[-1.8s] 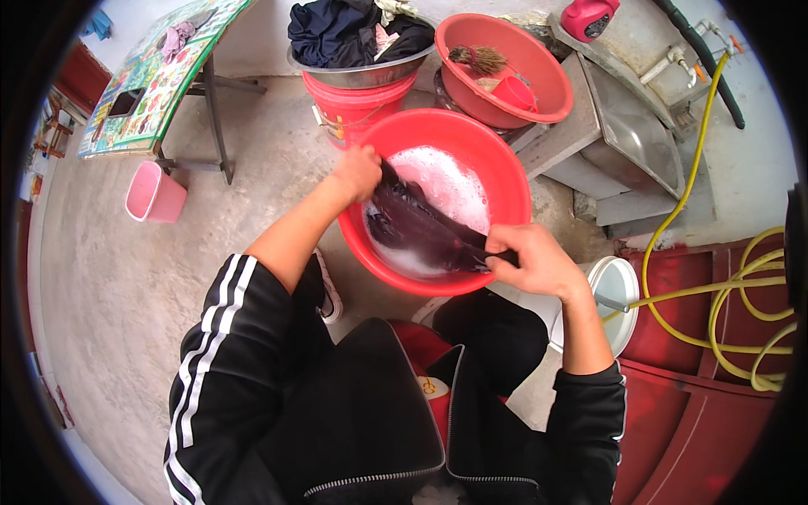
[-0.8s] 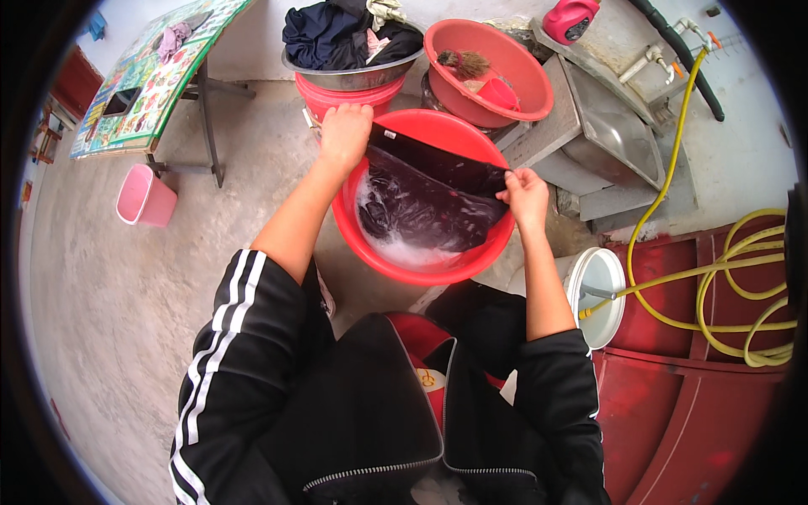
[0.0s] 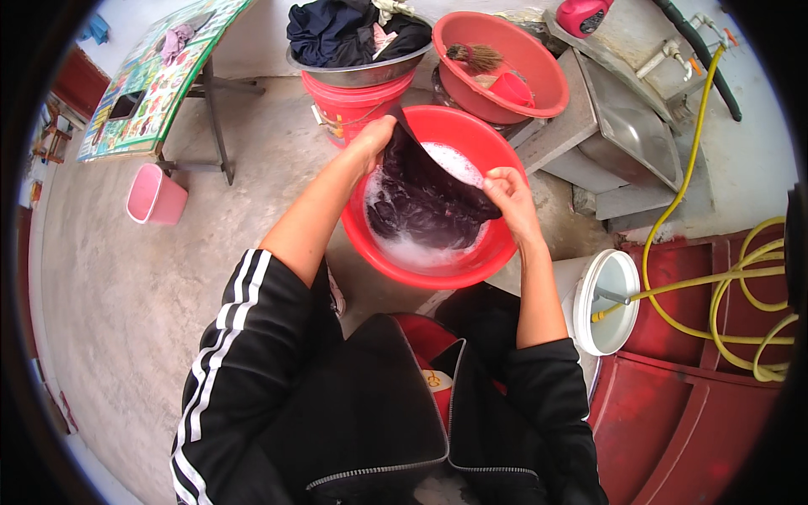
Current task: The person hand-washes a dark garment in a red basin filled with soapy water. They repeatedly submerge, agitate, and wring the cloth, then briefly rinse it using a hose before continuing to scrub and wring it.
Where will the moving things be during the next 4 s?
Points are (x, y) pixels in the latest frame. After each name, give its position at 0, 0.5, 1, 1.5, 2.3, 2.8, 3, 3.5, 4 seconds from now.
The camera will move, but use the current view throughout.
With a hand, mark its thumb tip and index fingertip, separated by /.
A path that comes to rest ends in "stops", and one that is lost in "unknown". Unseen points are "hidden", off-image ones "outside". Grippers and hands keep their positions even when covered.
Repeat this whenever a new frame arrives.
dark maroon garment: (424, 196) (438, 190) (443, 192) (443, 182) (504, 98) (427, 187) (427, 184) (449, 170) (476, 123)
left hand: (399, 119)/(409, 132) (375, 130)/(383, 115) (398, 133)/(399, 129) (384, 102)/(393, 92) outside (395, 228)/(398, 216) (387, 237)/(392, 229) (419, 149)/(425, 119) (439, 131)/(442, 118)
right hand: (484, 185)/(488, 176) (549, 183)/(552, 176) (545, 180)/(538, 177) (549, 168)/(546, 162) (654, 62)/(642, 50) (450, 239)/(447, 226) (444, 250)/(440, 243) (451, 144)/(451, 128) (552, 100)/(549, 92)

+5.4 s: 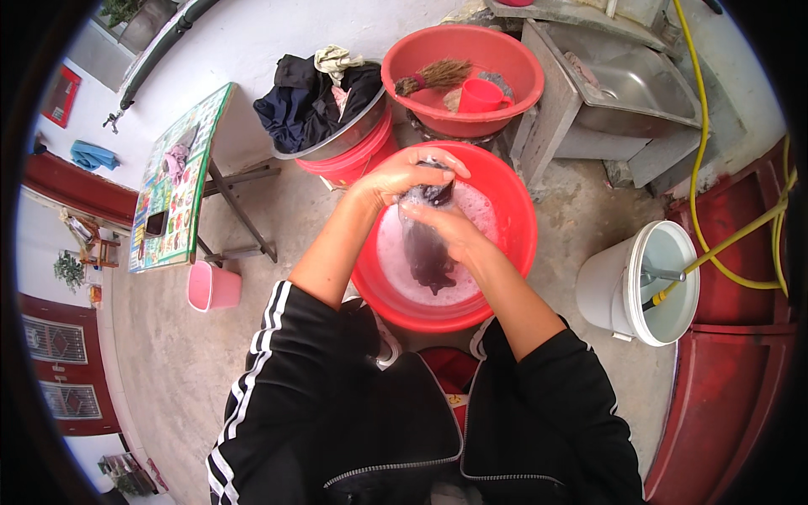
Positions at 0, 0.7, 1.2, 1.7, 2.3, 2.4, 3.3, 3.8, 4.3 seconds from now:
dark maroon garment: (428, 227) (430, 265) (446, 171) (445, 160) (451, 164) (452, 164) (445, 157) (405, 172) (414, 163)
left hand: (451, 175)/(462, 172) (459, 171)/(445, 189) (456, 233)/(432, 170) (464, 210)/(454, 188) (459, 207)/(445, 192) (462, 209)/(446, 193) (464, 209)/(455, 198) (420, 182)/(428, 171) (440, 180)/(433, 172)
right hand: (408, 206)/(406, 196) (407, 212)/(419, 216) (424, 174)/(429, 160) (425, 176)/(426, 163) (428, 181)/(439, 162) (428, 182)/(439, 164) (416, 170)/(431, 151) (421, 209)/(437, 165) (412, 230)/(421, 217)

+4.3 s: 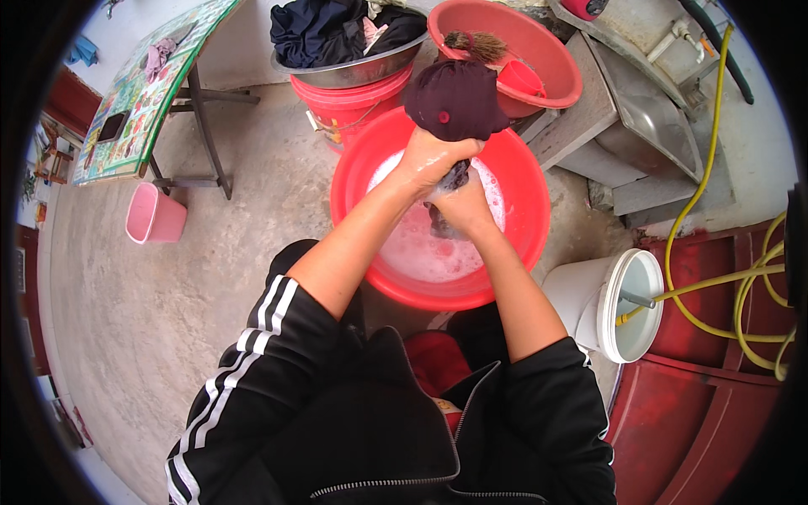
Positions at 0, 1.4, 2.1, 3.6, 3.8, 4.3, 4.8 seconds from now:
dark maroon garment: (452, 116) (458, 121) (470, 122) (443, 113) (443, 112) (354, 139) (339, 164)
left hand: (482, 142)/(476, 131) (470, 137)/(473, 133) (498, 147)/(497, 138) (470, 113)/(464, 104) (469, 119)/(463, 111) (364, 103)/(368, 102) (334, 116)/(351, 126)
right hand: (424, 189)/(433, 178) (493, 154)/(461, 160) (441, 188)/(470, 155) (388, 254)/(382, 237) (423, 209)/(417, 192) (533, 209)/(545, 205) (530, 211)/(537, 201)

